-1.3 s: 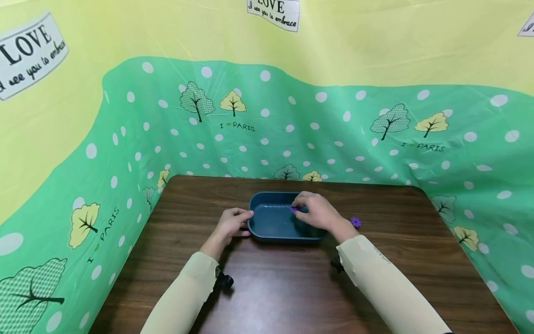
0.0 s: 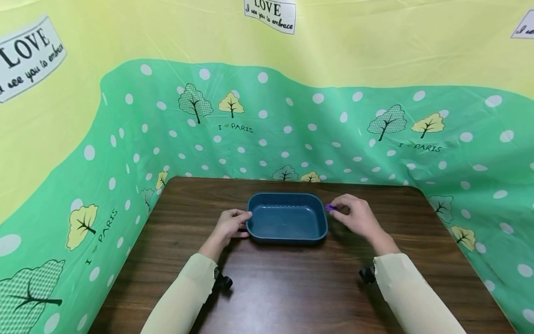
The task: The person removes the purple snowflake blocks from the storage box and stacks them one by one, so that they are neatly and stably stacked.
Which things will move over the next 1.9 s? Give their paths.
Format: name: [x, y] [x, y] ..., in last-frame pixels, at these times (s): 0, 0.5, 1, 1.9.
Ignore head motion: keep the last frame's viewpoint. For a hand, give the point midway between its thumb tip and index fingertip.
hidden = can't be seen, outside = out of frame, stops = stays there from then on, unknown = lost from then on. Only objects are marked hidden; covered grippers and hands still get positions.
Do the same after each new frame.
purple snowflake block: [330, 209] [345, 214] [351, 220] [351, 221]
right hand: [341, 211] [356, 217] [364, 223] [363, 225]

